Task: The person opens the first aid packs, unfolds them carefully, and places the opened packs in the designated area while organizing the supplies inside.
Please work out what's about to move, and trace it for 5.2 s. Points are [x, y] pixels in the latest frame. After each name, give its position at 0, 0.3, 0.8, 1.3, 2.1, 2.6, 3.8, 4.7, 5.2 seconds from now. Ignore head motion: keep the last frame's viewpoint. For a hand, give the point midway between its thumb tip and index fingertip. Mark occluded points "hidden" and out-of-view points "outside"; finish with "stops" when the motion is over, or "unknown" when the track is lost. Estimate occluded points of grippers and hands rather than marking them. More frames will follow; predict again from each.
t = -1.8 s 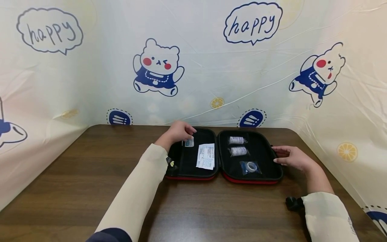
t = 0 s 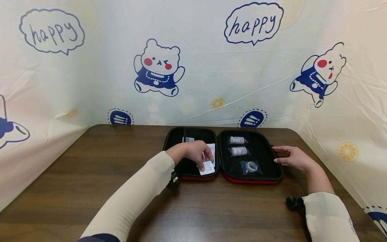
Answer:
small white square wipe packet: [206, 168] [205, 168] [204, 167] [201, 164] [187, 155] [179, 150] [180, 153] [189, 154] [189, 156]
left hand: [202, 167] [199, 163] [199, 161] [196, 157] [179, 148] [171, 144] [172, 148] [180, 149] [178, 150]

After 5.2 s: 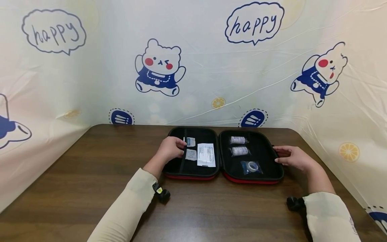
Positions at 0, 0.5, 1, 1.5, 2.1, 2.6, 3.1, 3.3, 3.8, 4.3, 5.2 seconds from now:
large white rectangular dressing packet: [206, 155] [206, 155] [206, 155] [206, 155] [205, 157] [201, 154] [199, 148] [198, 147] [193, 147] [185, 149] [172, 153]
left hand: [179, 150] [184, 143] [195, 140] [200, 143] [201, 147] [193, 142] [187, 138] [185, 138] [179, 139] [170, 140] [156, 146]

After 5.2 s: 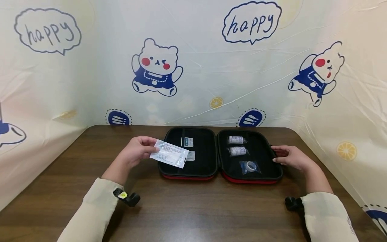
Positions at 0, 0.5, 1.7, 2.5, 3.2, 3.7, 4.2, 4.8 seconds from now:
large white rectangular dressing packet: [169, 154] [164, 155] [171, 160] [174, 164] [181, 166] [188, 167] [188, 167] [195, 167]
left hand: [154, 147] [149, 147] [157, 152] [160, 157] [167, 159] [174, 162] [171, 160] [176, 160]

